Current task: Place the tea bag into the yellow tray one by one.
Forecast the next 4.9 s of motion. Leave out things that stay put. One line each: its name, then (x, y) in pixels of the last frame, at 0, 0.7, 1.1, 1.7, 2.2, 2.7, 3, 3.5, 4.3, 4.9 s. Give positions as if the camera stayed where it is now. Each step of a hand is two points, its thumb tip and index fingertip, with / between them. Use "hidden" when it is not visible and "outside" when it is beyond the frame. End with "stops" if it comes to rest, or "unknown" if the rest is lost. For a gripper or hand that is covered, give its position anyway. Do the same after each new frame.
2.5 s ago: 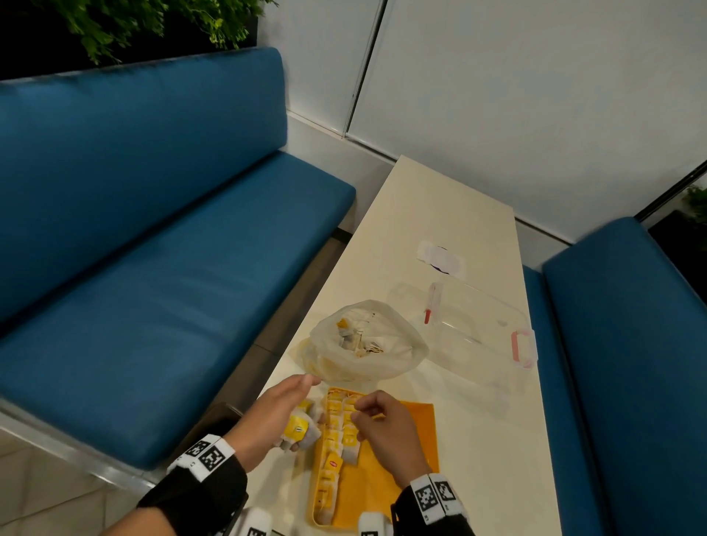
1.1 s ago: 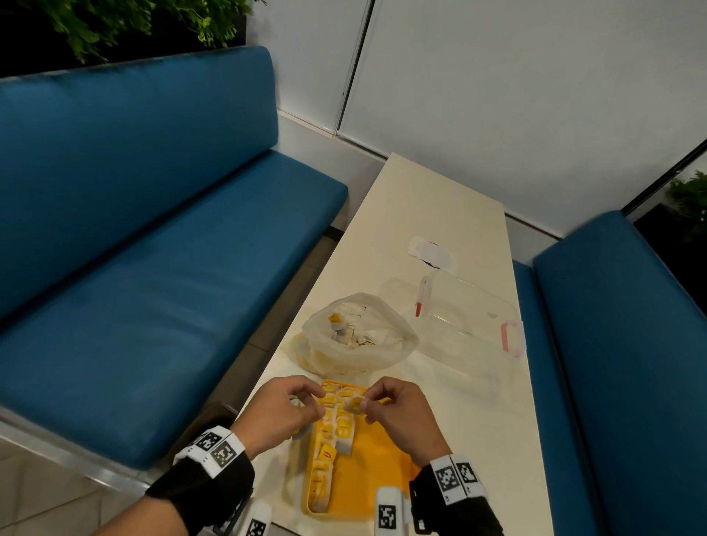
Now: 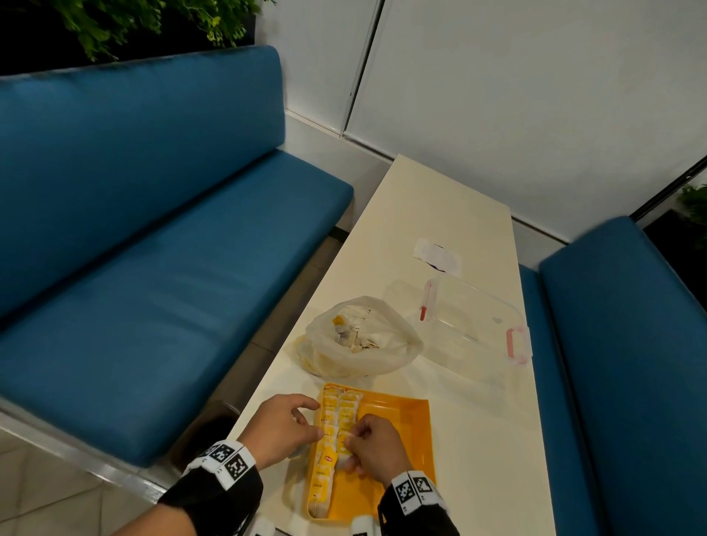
bunch of tea bags: hidden (287, 431) (298, 419) (303, 435) hidden hidden hidden hidden (292, 432) (310, 409)
yellow-tagged tea bag: hidden hidden (309, 412) (337, 399) (356, 413) (357, 407) (361, 445) (347, 458) stops
left hand: (323, 432)/(320, 405) (307, 385)/(311, 403) (305, 359)/(327, 391) (340, 409)/(341, 411) (335, 414)/(335, 391) (351, 411)/(347, 412) (330, 406)/(322, 388) (326, 419)/(321, 391) (317, 389)/(314, 400) (303, 352)/(334, 381)
right hand: (347, 441)/(352, 439) (351, 421)/(358, 415) (315, 411)/(304, 384) (346, 391)/(352, 393) (362, 409)/(367, 411) (361, 411)/(362, 413) (362, 447)/(368, 447) (346, 460)/(355, 454) (353, 438)/(360, 433) (290, 427)/(299, 408)

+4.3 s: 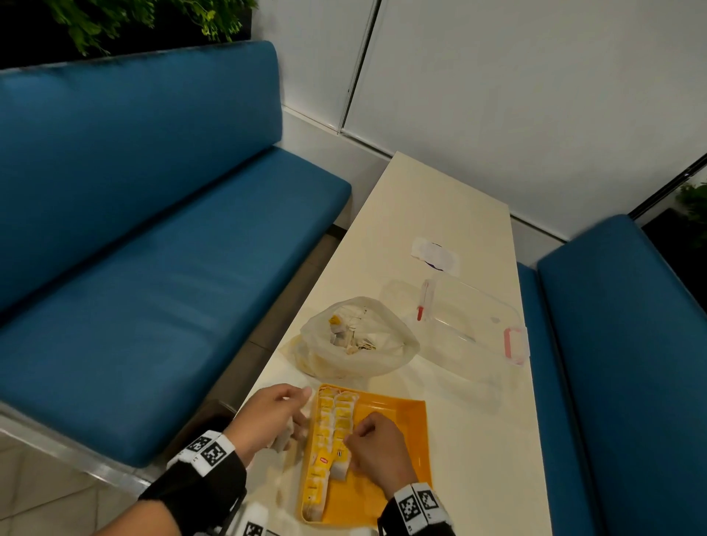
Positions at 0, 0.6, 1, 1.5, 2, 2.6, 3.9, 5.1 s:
bunch of tea bags: (286, 434) (304, 412) (309, 409) (316, 415) (298, 420) hidden hidden hidden
yellow-tagged tea bag: hidden hidden (331, 389) (339, 387) (357, 408) (355, 401) (339, 469) (338, 469)
left hand: (311, 391)/(309, 402) (298, 353)/(329, 383) (327, 372)/(342, 383) (331, 402)/(338, 393) (316, 393)/(330, 389) (349, 410)/(348, 407) (321, 417)/(313, 400) (332, 414)/(336, 409)
right hand: (348, 439)/(356, 435) (284, 430)/(293, 411) (328, 395)/(326, 393) (346, 383)/(344, 384) (360, 397)/(363, 399) (360, 403)/(361, 405) (343, 467)/(347, 459) (340, 402)/(345, 403)

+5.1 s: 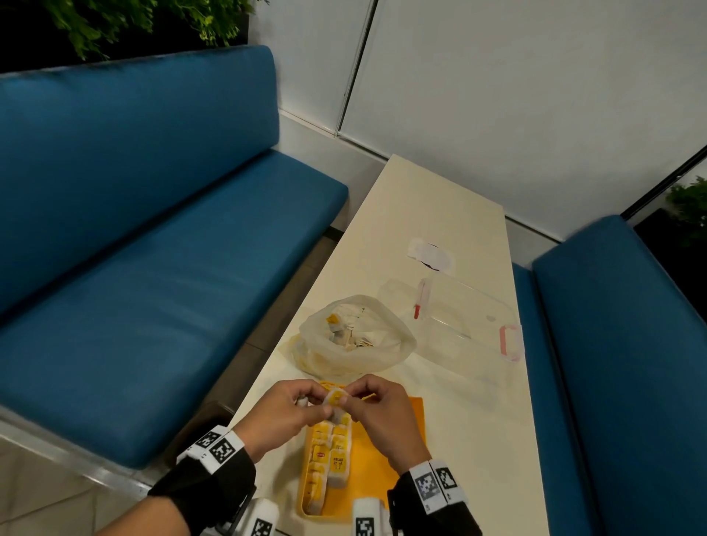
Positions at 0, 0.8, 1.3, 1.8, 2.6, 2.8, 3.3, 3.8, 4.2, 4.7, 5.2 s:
yellow-tagged tea bag: (336, 399) (349, 405) (352, 407) (342, 478) (338, 477) (339, 478) (339, 478) (339, 478) (339, 478) hidden hidden
yellow-tagged tea bag: hidden hidden hidden hidden hidden (293, 421) (322, 410) (342, 410) (347, 429) (339, 487) (336, 481)
left hand: (331, 409)/(335, 405) (350, 420)/(354, 378) (344, 410)/(340, 407) (324, 428)/(312, 403) (316, 396)/(308, 406) (301, 368)/(318, 393) (328, 426)/(325, 400) (346, 413)/(344, 410) (335, 419)/(333, 408) (322, 452)/(328, 420) (322, 454)/(328, 419)
right hand: (339, 397)/(344, 398) (357, 402)/(360, 404) (354, 408)/(356, 412) (345, 481)/(351, 472) (345, 462)/(353, 453) (332, 423)/(336, 416) (330, 421)/(327, 410) (346, 414)/(347, 412) (353, 426)/(357, 428) (343, 488)/(346, 482) (346, 477)/(345, 473)

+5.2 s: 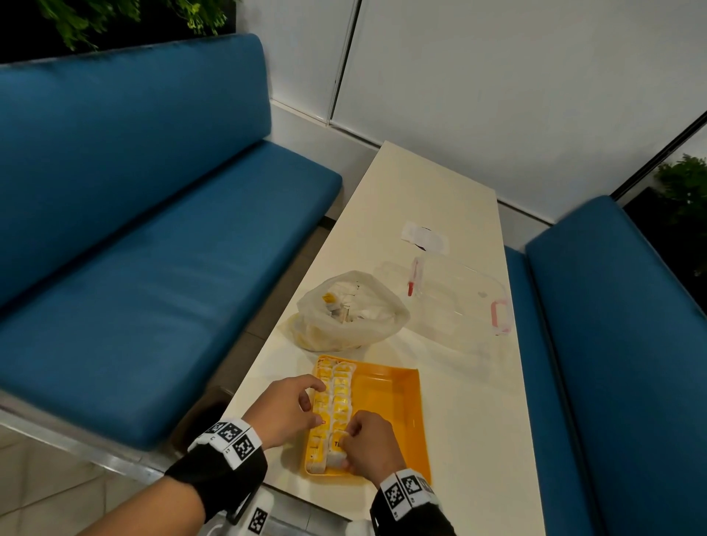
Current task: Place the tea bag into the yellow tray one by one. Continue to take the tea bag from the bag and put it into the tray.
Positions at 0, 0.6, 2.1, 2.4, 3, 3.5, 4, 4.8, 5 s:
translucent plastic bag: (350, 312) (350, 312) (358, 321) (360, 323) (360, 320) (357, 321) (372, 315) (364, 308) (364, 308)
bunch of tea bags: hidden hidden hidden hidden hidden hidden (378, 314) (327, 323) (318, 336)
left hand: (323, 421)/(327, 389) (331, 384)/(330, 378) (370, 329)/(366, 318) (369, 344)/(363, 332) (370, 325)/(362, 323) (368, 324)/(359, 325) (371, 315)/(378, 316) (343, 314)/(347, 303) (332, 326)/(336, 317)
right hand: (346, 442)/(345, 439) (348, 424)/(358, 413) (395, 323)/(388, 315) (394, 324)/(389, 316) (394, 323)/(389, 315) (395, 321)/(387, 314) (413, 312)/(408, 305) (357, 335)/(365, 320) (343, 357)/(335, 336)

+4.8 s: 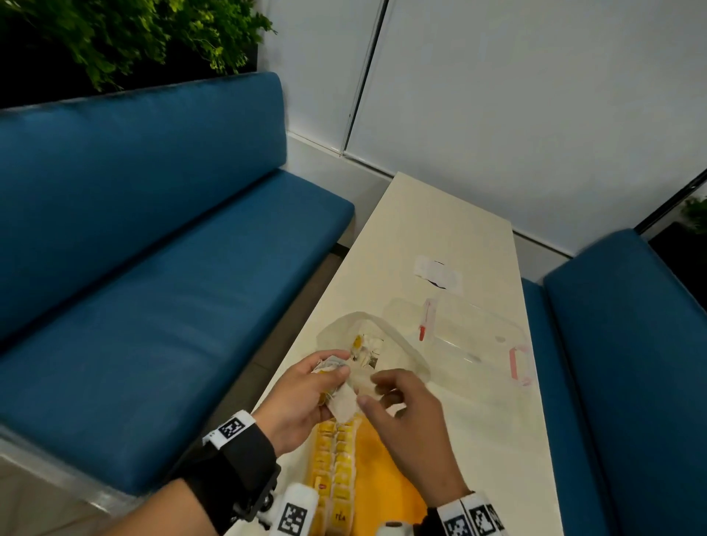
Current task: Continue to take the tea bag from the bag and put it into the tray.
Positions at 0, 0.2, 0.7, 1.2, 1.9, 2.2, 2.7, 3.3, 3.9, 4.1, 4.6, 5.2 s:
yellow tray: (370, 477) (370, 477) (370, 477) (370, 477) (370, 477) (370, 477) (358, 493) (337, 508) stops
bunch of tea bags: (330, 378) (320, 391) (314, 419) (302, 431) (315, 458) (312, 464) (300, 472) (313, 468) (307, 458) (311, 453) (311, 454) (271, 421)
yellow-tagged tea bag: (344, 403) (333, 418) (332, 429) (343, 500) outside outside outside stops
yellow-tagged tea bag: hidden hidden hidden hidden hidden hidden hidden hidden (322, 441) (328, 441) (328, 429) (360, 463)
left hand: (347, 368)/(352, 355) (335, 381)/(341, 370) (324, 394)/(331, 388) (313, 404)/(318, 399) (328, 433)/(333, 428) (328, 442)/(335, 438) (315, 447)/(323, 442) (308, 412)/(338, 448) (315, 418)/(335, 435) (322, 431)/(329, 430) (317, 413)/(337, 436) (296, 417)/(290, 407)
right hand: (361, 396)/(371, 380) (345, 419)/(337, 397) (341, 424)/(332, 421) (360, 479)/(360, 482) outside/(347, 512) outside/(349, 500) (418, 473)/(420, 465) (335, 471)/(333, 446) (333, 431)/(326, 428) (340, 430)/(327, 428) (338, 425)/(336, 422) (371, 447)/(356, 449)

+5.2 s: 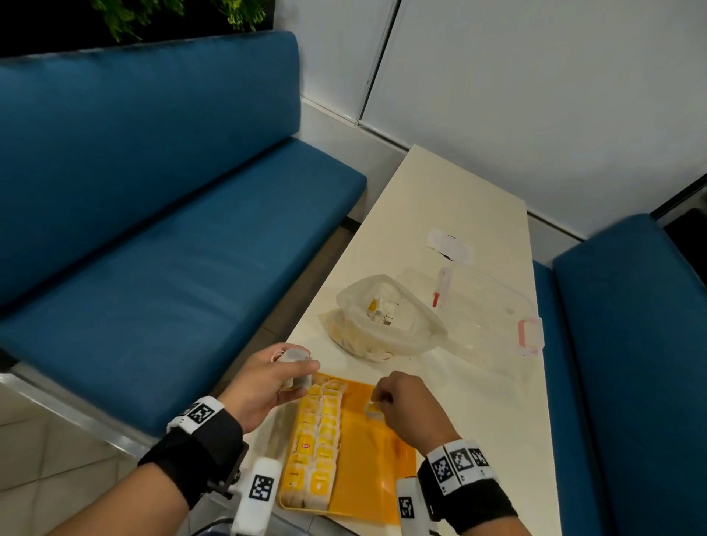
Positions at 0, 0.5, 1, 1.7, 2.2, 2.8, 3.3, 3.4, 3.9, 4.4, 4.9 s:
bunch of tea bags: (295, 368) (279, 366) (285, 372) (281, 368) (309, 373) (318, 386) (314, 382) (315, 382) (307, 376) (300, 370) (283, 373)
yellow-tagged tea bag: (374, 411) (354, 403) (348, 391) stops
yellow-tagged tea bag: hidden hidden hidden hidden hidden (323, 381) (362, 363) (358, 372) (357, 373) (367, 403) (352, 406)
left hand: (318, 365)/(312, 357) (308, 381)/(293, 365) (310, 393)/(298, 371) (310, 390)/(297, 368) (298, 329)/(328, 361) (317, 340)/(347, 374) (327, 356)/(338, 358) (332, 364)/(340, 353) (349, 380)/(348, 380) (314, 352)/(315, 354) (311, 382)/(300, 372)
right hand: (386, 398)/(371, 399) (359, 393)/(361, 391) (354, 385)/(354, 385) (358, 383)/(360, 373) (346, 369)/(337, 354) (320, 388)/(323, 374) (369, 357)/(370, 363) (370, 361)/(371, 367) (360, 375)/(362, 374) (375, 402)/(375, 402) (359, 409)/(352, 404)

